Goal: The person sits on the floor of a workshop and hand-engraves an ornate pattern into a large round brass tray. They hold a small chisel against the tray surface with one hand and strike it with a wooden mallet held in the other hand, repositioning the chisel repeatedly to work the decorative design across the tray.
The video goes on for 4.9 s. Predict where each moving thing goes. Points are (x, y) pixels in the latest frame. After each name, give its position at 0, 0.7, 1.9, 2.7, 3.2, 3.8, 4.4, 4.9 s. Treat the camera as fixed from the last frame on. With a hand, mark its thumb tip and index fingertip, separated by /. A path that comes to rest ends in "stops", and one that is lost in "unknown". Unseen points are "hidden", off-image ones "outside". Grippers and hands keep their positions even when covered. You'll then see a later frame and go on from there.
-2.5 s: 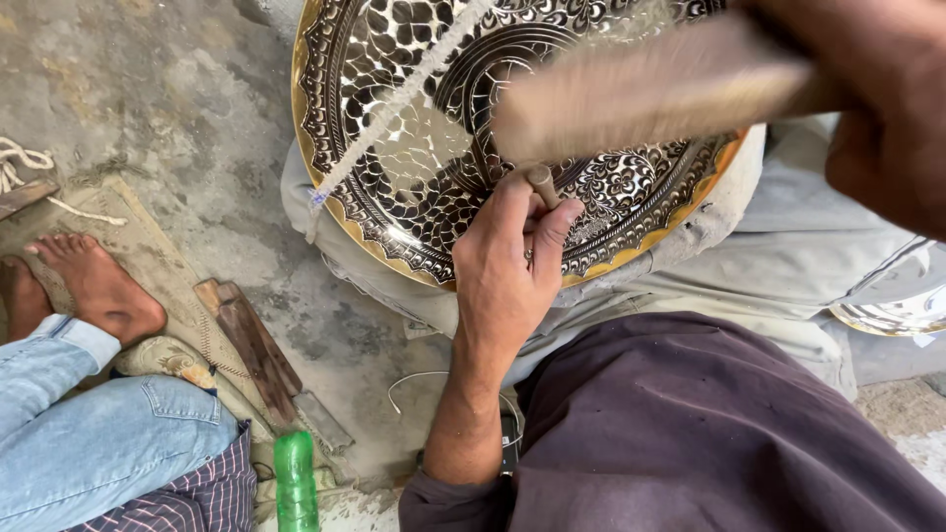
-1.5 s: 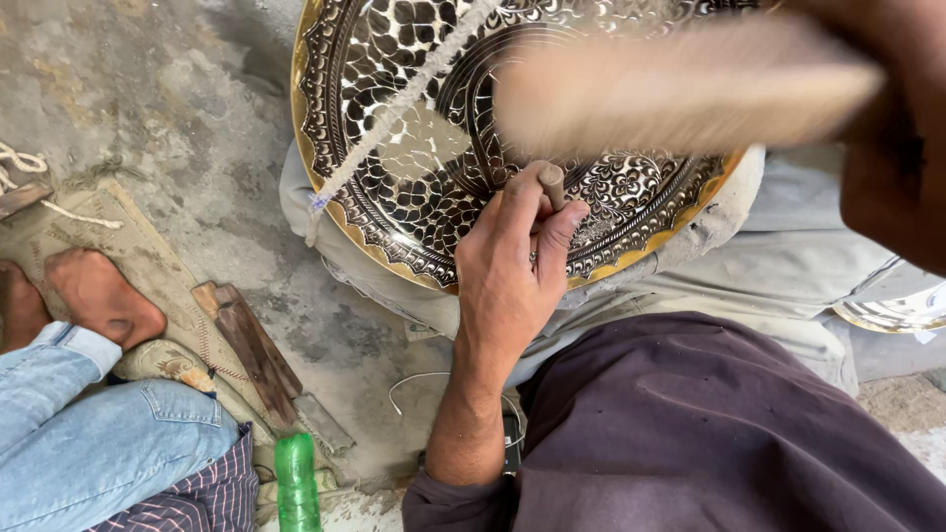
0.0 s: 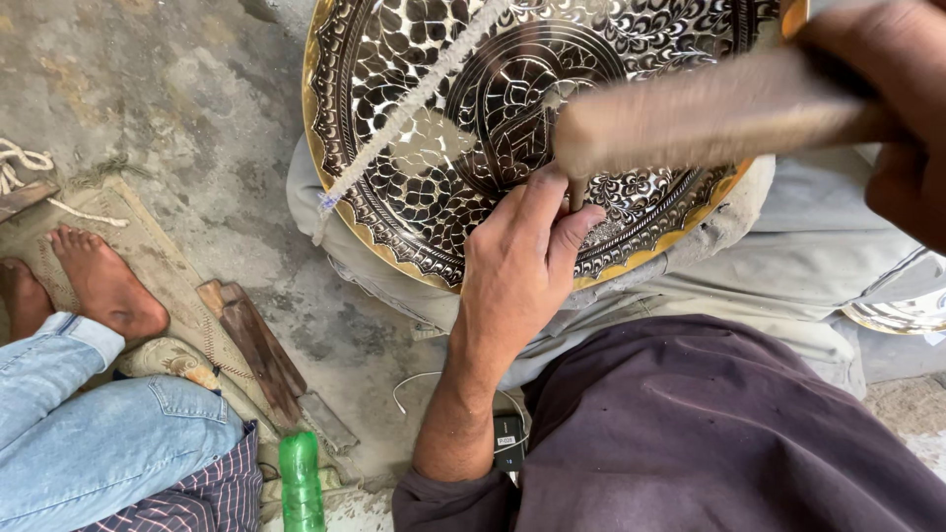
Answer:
small chisel: (576, 192) (580, 190) (574, 199) (389, 253) (335, 274) (488, 207) (505, 224) (508, 233)
wooden mallet stick: (739, 106) (831, 64) (798, 88) (888, 162) (915, 141) (848, 62) (636, 80) (606, 143)
left hand: (599, 209)/(575, 164) (602, 214)/(582, 167) (597, 221)/(581, 174) (412, 248)/(394, 235) (349, 262)/(325, 263) (520, 200)/(494, 201) (537, 216)/(513, 223) (535, 223)/(513, 231)
right hand: (906, 124)/(804, 34) (905, 142)/(808, 52) (846, 158)/(800, 91) (815, 168)/(823, 151) (827, 141)/(846, 93) (810, 144)/(851, 49) (698, 84)/(609, 10) (628, 145)/(556, 85)

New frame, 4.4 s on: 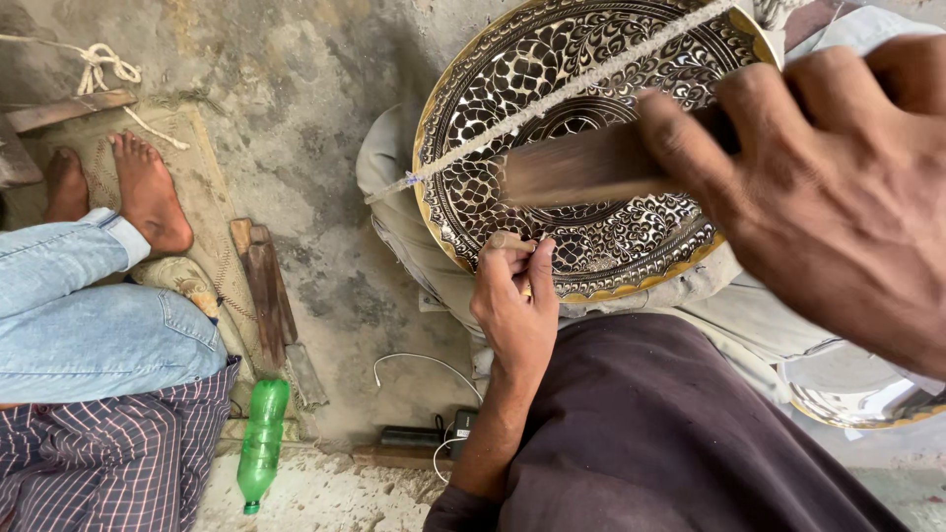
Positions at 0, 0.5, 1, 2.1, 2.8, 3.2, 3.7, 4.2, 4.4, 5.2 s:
wooden mallet stick: (665, 152) (624, 198) (639, 193) (658, 204) (645, 214) (682, 223) (708, 192) (704, 150) (634, 185) (655, 188)
right hand: (716, 171)/(657, 89) (642, 206)/(595, 138) (661, 202)/(618, 125) (685, 220)/(632, 137) (717, 237)/(659, 149) (726, 235)/(678, 159) (770, 201)/(747, 132) (748, 214)/(751, 106) (732, 205)/(681, 129) (744, 205)/(705, 119)

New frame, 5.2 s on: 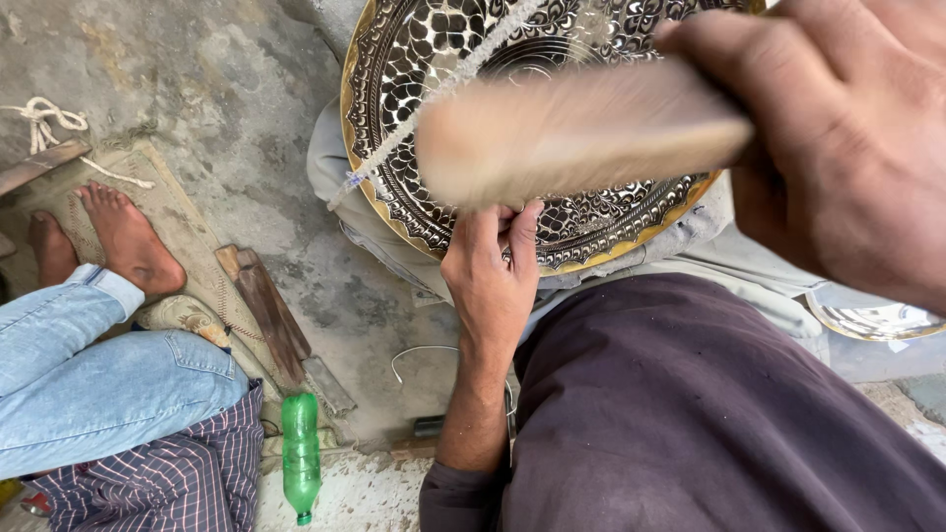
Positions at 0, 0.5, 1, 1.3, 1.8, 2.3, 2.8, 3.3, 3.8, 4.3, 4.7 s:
small chisel: (511, 205) (509, 200) (517, 195) (521, 191) (529, 186) (519, 171) (484, 163) (509, 149) (510, 150) (513, 164) (514, 156)
wooden mallet stick: (636, 126) (637, 129) (636, 161) (661, 172) (689, 130) (679, 121) (710, 100) (697, 71) (663, 60) (654, 106) (734, 93)
left hand: (538, 207)/(513, 205) (536, 207)/(513, 199) (531, 214)/(510, 200) (530, 214)/(504, 186) (541, 199)/(526, 171) (536, 191)/(514, 163) (517, 176)/(495, 156) (532, 171)/(506, 139) (532, 171)/(508, 137) (532, 177)/(510, 135) (531, 179)/(513, 138)
right hand: (733, 124)/(675, 38) (724, 141)/(647, 70) (730, 153)/(667, 60) (755, 160)/(653, 85) (776, 162)/(736, 68) (751, 158)/(711, 69) (796, 143)/(760, 63) (749, 134)/(744, 43) (738, 113)/(712, 55) (734, 111)/(729, 70) (732, 129)/(722, 58)

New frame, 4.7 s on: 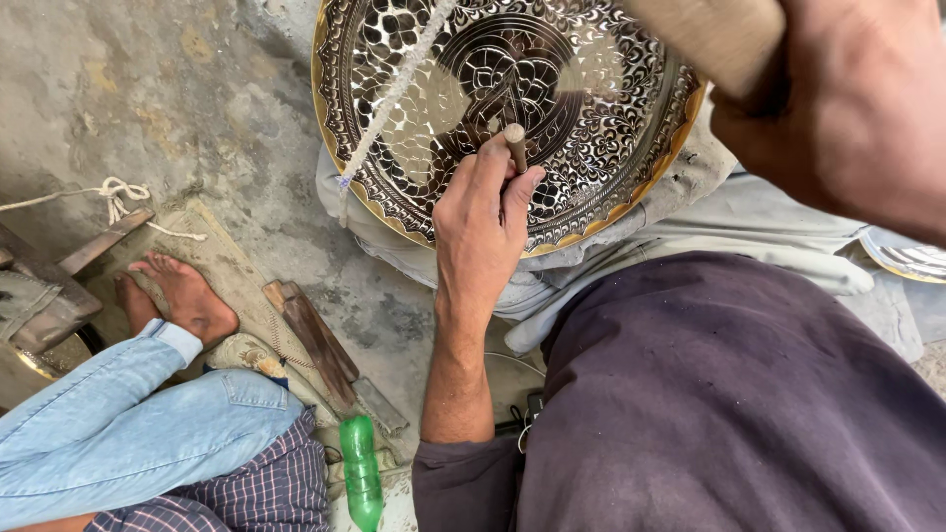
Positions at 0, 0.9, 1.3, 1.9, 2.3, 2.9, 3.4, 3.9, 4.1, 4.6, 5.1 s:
small chisel: (517, 151) (531, 157) (539, 155) (536, 146) (409, 271) (416, 256) (403, 213) (418, 257) (422, 249) (559, 129) (566, 121)
wooden mallet stick: (724, 37) (682, 93) (697, 97) (711, 96) (936, 56) (926, 95) (901, 101) (898, 103) (901, 106) (836, 88) (825, 40)
left hand: (538, 170)/(513, 133) (549, 169)/(527, 130) (553, 166)/(540, 121) (548, 161)/(526, 127) (445, 258)/(417, 253) (454, 247)/(411, 238) (438, 212)/(420, 204) (450, 248)/(425, 244) (461, 245)/(427, 235) (577, 149)/(563, 105) (580, 141)/(567, 96)
right hand: (732, 75)/(703, 4) (780, 93)/(734, 18) (798, 93)/(749, 35) (815, 91)/(769, 45) (858, 140)/(858, 119) (828, 101)/(854, 94) (799, 134)/(840, 100) (801, 128)/(836, 86) (801, 129)/(843, 92) (826, 159)/(878, 60) (863, 73)/(830, 8)

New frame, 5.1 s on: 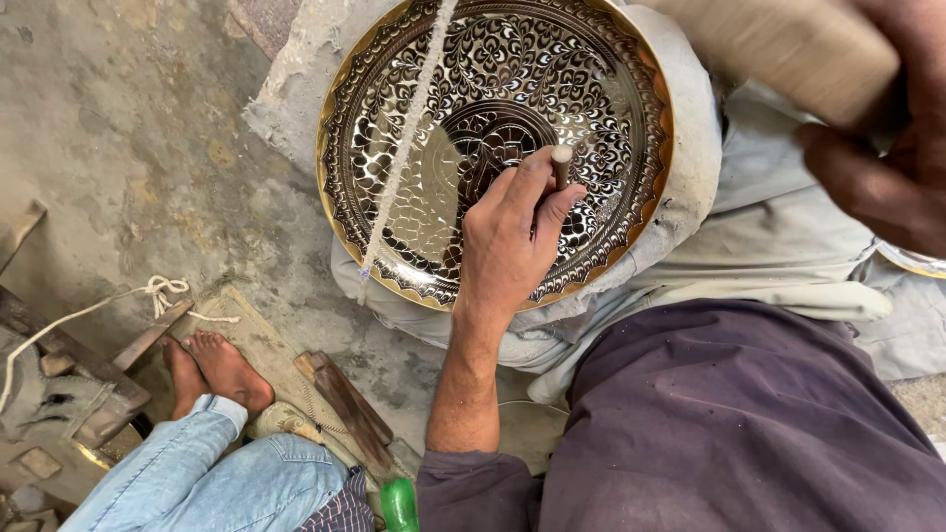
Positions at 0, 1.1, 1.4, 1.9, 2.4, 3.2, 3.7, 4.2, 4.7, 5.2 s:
small chisel: (562, 168) (559, 177) (559, 189) (568, 177) (578, 175) (557, 173) (549, 202) (546, 195) (542, 211) (549, 199)
wooden mallet stick: (806, 59) (773, 82) (723, 141) (748, 108) (761, 139) (784, 127) (701, 133) (708, 89) (694, 146) (713, 111)
left hand: (578, 186)/(559, 146) (574, 194)/(560, 156) (576, 196)/(563, 158) (582, 199)/(567, 165) (586, 200)/(581, 156) (587, 196)/(573, 150) (568, 206)/(546, 181) (567, 209)/(549, 176) (561, 211)/(546, 179) (566, 212)/(551, 186)
right hand: (854, 83)/(802, 32) (822, 128)/(776, 56) (845, 141)/(796, 57) (851, 152)/(809, 81) (864, 154)/(819, 96) (881, 152)/(836, 80) (834, 126)/(782, 55) (801, 126)/(755, 53) (811, 125)/(745, 67) (827, 152)/(753, 68)

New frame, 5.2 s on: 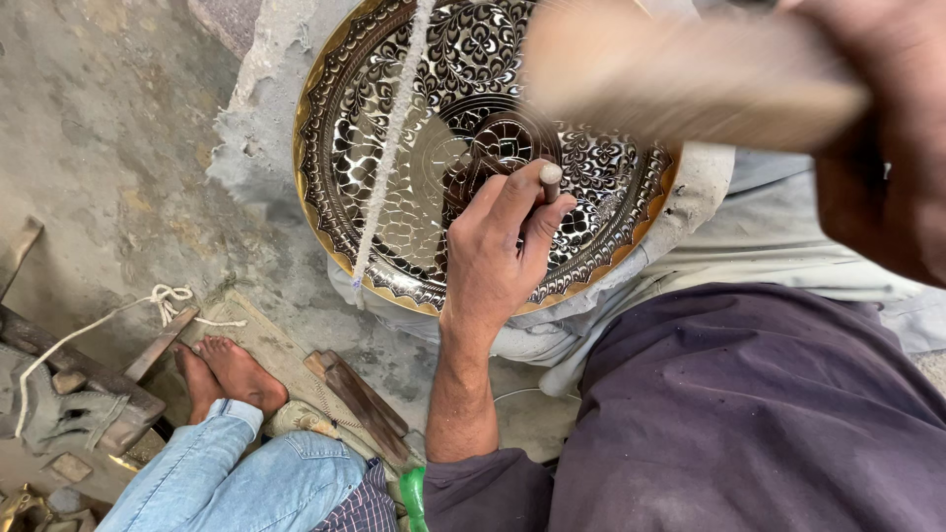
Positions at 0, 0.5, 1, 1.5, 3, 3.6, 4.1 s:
small chisel: (551, 185) (555, 184) (585, 175) (590, 157) (558, 191) (566, 186) (577, 192)
wooden mallet stick: (724, 81) (744, 61) (772, 72) (790, 95) (695, 2) (650, 39) (699, 73)
left hand: (570, 198)/(553, 171) (571, 197)/(556, 162) (590, 195)/(581, 151) (594, 182)/(579, 143) (595, 190)/(576, 192) (601, 188)/(581, 185) (604, 189)/(582, 182)
right hand: (850, 118)/(768, 32) (865, 116)/(764, 32) (908, 92)/(821, 12) (931, 94)/(850, 18) (817, 15)/outside (845, 26)/outside (823, 43)/outside

